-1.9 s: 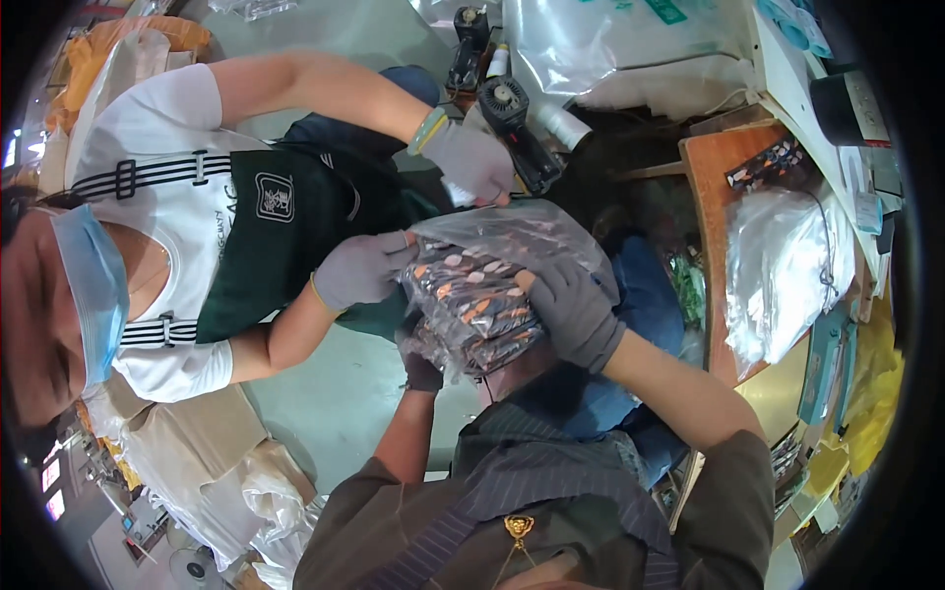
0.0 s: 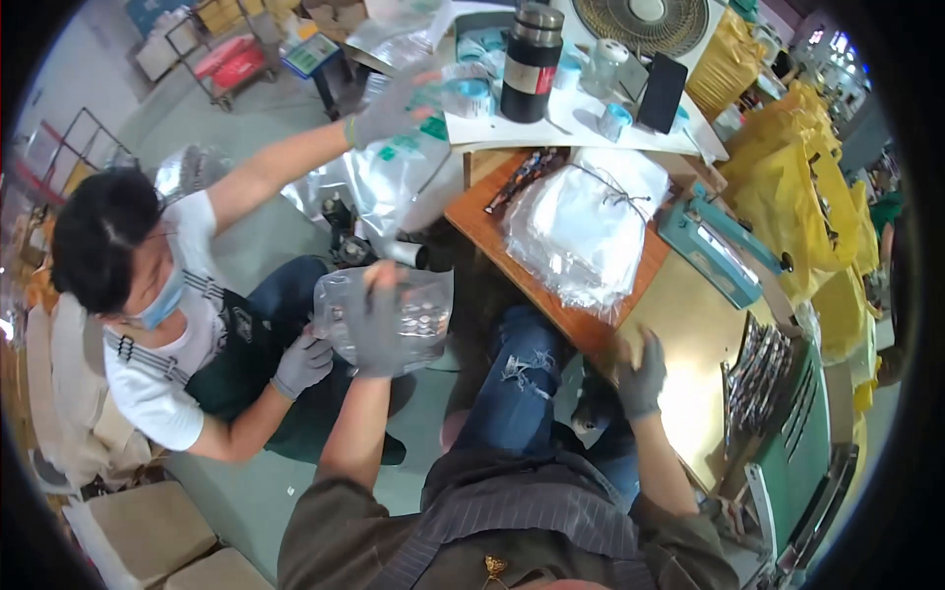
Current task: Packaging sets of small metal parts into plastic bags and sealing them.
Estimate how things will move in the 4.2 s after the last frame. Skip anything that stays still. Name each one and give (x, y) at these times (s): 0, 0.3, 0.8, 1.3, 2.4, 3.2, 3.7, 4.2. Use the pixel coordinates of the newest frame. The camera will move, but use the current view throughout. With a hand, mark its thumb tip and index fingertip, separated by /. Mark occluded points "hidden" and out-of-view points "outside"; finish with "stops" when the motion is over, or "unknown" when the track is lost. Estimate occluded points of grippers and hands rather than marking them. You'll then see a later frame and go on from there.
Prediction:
blue and white label roll: (470, 97) (456, 84) (632, 252) (671, 342) (642, 237) (670, 281) (690, 185) (695, 110)
bundle of patterned stick packets: (758, 376) (758, 376) (758, 376) (758, 376) (758, 376) (758, 376) (758, 376) (729, 383)
left hand: (393, 281)/(389, 265) (459, 107)/(444, 107) (607, 249)/(598, 228) (657, 347)/(652, 327) (645, 226)/(641, 216) (668, 259)/(651, 255) (703, 103)/(703, 86) (763, 290)/(754, 282)
right hand: (626, 346)/(642, 326) (626, 388)/(645, 366) (676, 281)/(682, 234) (690, 336)/(690, 328) (642, 256)/(634, 258) (666, 297)/(658, 288) (761, 388)/(763, 381) (756, 364)/(771, 376)

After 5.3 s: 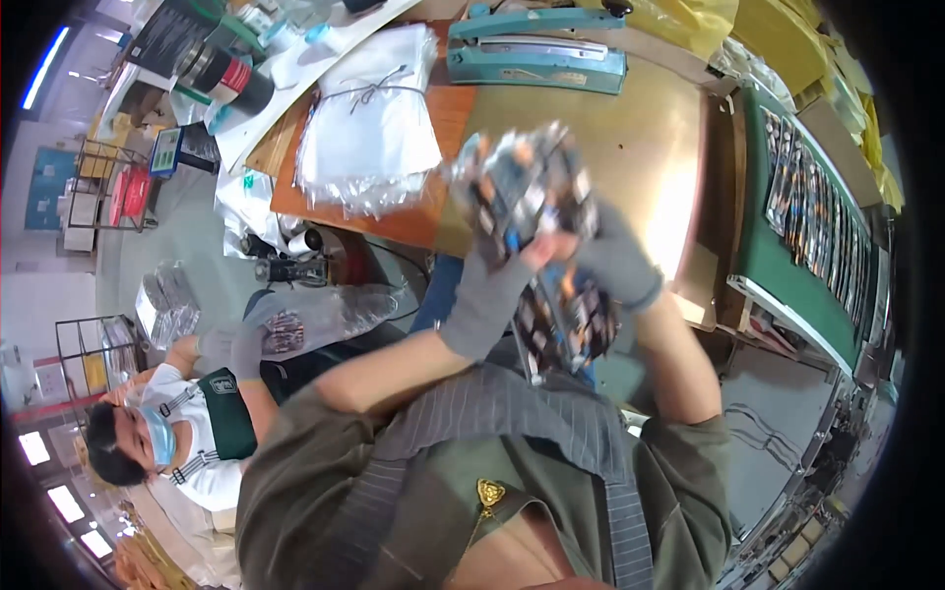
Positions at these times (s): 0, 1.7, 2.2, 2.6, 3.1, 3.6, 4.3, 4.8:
bundle of patterned stick packets: (539, 243) (578, 290) (547, 290) (537, 295) (535, 310) (549, 306) (545, 200) (563, 110)
small clear plastic bag: hidden hidden hidden hidden (518, 175) (575, 154) (552, 161) (562, 130)
right hand: (545, 244)/(549, 191) (620, 220)/(603, 221) (566, 190)/(554, 197) (529, 203)/(517, 176) (560, 216)/(538, 166) (573, 201)/(551, 165) (567, 211)/(574, 216) (638, 77)/(642, 74)

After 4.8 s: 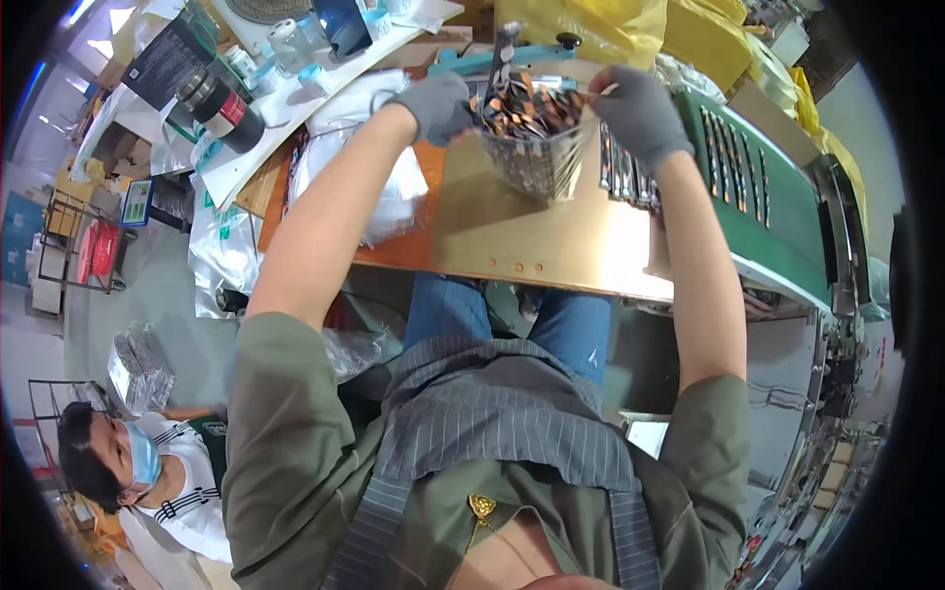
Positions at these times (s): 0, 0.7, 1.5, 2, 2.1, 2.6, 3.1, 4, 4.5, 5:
bundle of patterned stick packets: (532, 130) (534, 155) (539, 109) (518, 189) (516, 175) (513, 166) (467, 178) (453, 167) stops
small clear plastic bag: (534, 145) (534, 147) (539, 101) (518, 178) (516, 166) (513, 161) (466, 170) (453, 167) stops
bundle of patterned stick packets: (628, 174) (628, 174) (628, 174) (628, 174) (628, 174) (628, 174) (628, 174) (619, 162) (582, 155) (543, 263)
teal heat sealer with lever: (495, 62) (495, 62) (495, 62) (495, 62) (492, 56) (490, 86) (500, 82) stops
left hand: (474, 108)/(461, 112) (483, 84)/(480, 101) (535, 64)/(540, 64) (513, 147)/(509, 142) (508, 130)/(507, 130) (503, 129)/(500, 129) (466, 139)/(450, 134) (566, 147)/(550, 141) (606, 158)/(588, 127) (554, 256)/(569, 229)
right hand: (589, 93)/(592, 91) (608, 97)/(600, 70) (583, 92)/(602, 44) (556, 28)/(572, 34) (537, 12)/(556, 18) (554, 64)/(564, 71) (601, 83)/(612, 90) (638, 128)/(670, 144) (605, 138)/(601, 123) (547, 189)/(571, 124)

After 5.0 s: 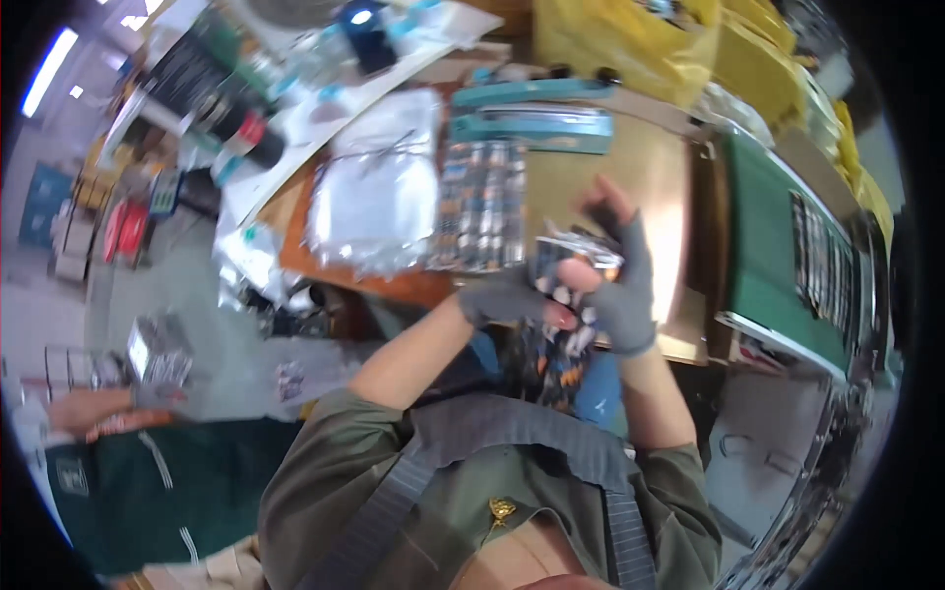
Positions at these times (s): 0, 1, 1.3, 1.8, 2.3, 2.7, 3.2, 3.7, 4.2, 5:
bundle of patterned stick packets: (558, 317) (567, 361) (592, 356) (579, 377) (649, 260) (672, 289) (524, 248) (528, 188) (517, 192) (533, 202)
small clear plastic bag: hidden (511, 249) (521, 236) (598, 338) (650, 265) (681, 272) (528, 238) (529, 184) (518, 186) (533, 202)
teal heat sealer with lever: (532, 115) (532, 115) (532, 115) (532, 115) (532, 115) (532, 115) (532, 115) (527, 125) (512, 118) (521, 111)
left hand: (565, 325)/(586, 294) (473, 215)/(490, 233) (597, 294)/(584, 285) (581, 330)/(577, 308) (596, 205)/(580, 219) (654, 212)/(650, 213) (538, 226)/(525, 208) (532, 150)/(532, 159) (524, 152)/(511, 157) (277, 335)/(274, 335)
right hand: (563, 267)/(601, 185) (584, 258)/(563, 250) (594, 214)/(574, 215) (614, 326)/(626, 320) (703, 243)/(702, 235) (778, 284)/(814, 223) (581, 114)/(597, 113) (598, 93)/(608, 93) (603, 106)/(614, 103) (616, 218)/(628, 196)

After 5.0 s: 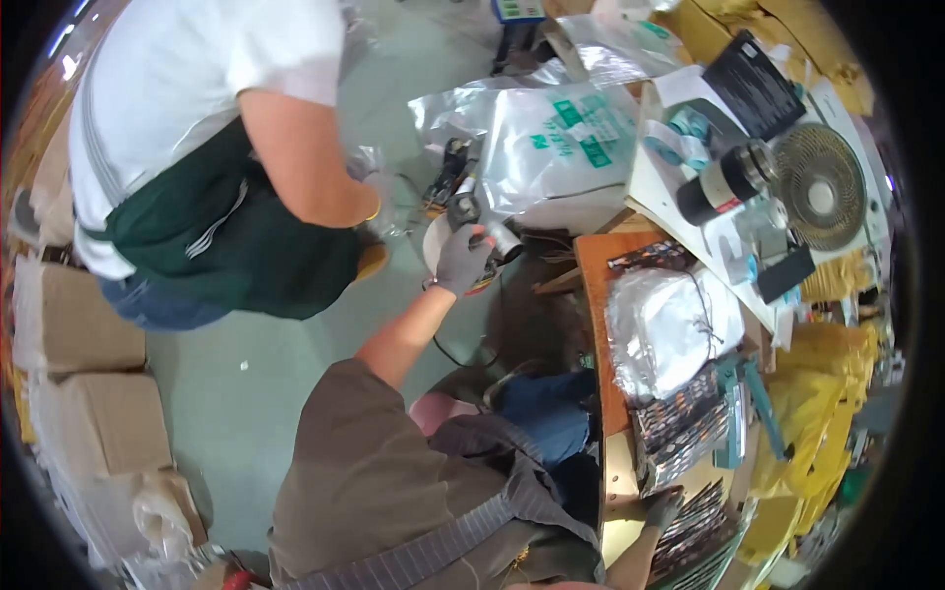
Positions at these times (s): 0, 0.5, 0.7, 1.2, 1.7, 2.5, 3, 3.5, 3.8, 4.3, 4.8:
bundle of patterned stick packets: (691, 531) (691, 531) (691, 531) (691, 531) (691, 531) (682, 516) (680, 446) (697, 491) (662, 510) (607, 527) (608, 513)
left hand: (491, 242)/(482, 232) (586, 282)/(587, 270) (646, 390)/(651, 374) (624, 375)/(627, 356) (562, 228)/(564, 223) (683, 506)/(683, 492) (718, 414)/(702, 417) (687, 512)/(711, 496) (668, 515)/(685, 509) (671, 391)/(666, 391) (722, 321)/(701, 326)
right hand: (671, 486)/(685, 485) (681, 484)/(693, 486) (684, 545)/(695, 546) (673, 443)/(699, 428) (580, 369)/(604, 329) (709, 518)/(726, 517) (694, 434)/(694, 420) (698, 530)/(722, 506) (706, 534)/(723, 523) (683, 509)/(674, 508) (684, 491)/(684, 465)

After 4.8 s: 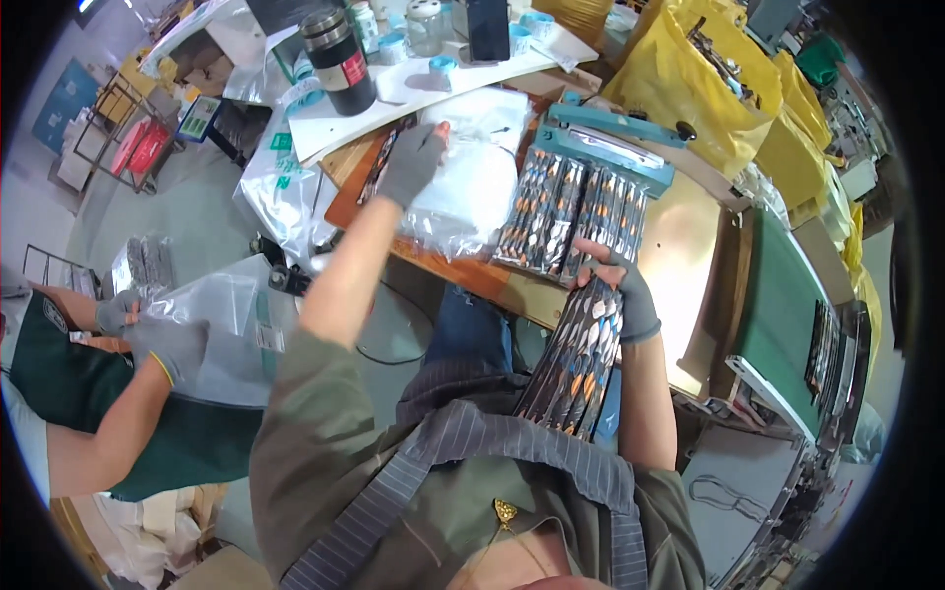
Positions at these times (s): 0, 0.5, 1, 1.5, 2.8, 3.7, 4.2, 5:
bundle of patterned stick packets: (579, 354) (613, 392) (602, 383) (731, 300) (575, 203) (586, 204) (613, 281) (349, 377)
small clear plastic bag: hidden (577, 247) (598, 355) (726, 290) (568, 202) (573, 204) (609, 268) (360, 367)
teal heat sealer with lever: (608, 145) (608, 145) (608, 145) (608, 145) (597, 120) (600, 132) stops
large clear plastic bag: hidden hidden hidden hidden (347, 313) (347, 313) (347, 313) (294, 300)
left hand: (446, 130)/(445, 152) (581, 183)/(575, 192) (600, 417)/(572, 409) (716, 241)/(707, 234) (588, 159)/(575, 165) (587, 168)/(577, 163) (526, 264)/(509, 258) (284, 317)/(284, 322)
right hand: (605, 267)/(579, 248) (663, 293)/(639, 254) (604, 396)/(606, 388) (770, 310)/(769, 306) (643, 65)/(654, 74) (635, 196)/(671, 190) (649, 283)/(631, 265) (373, 332)/(359, 337)

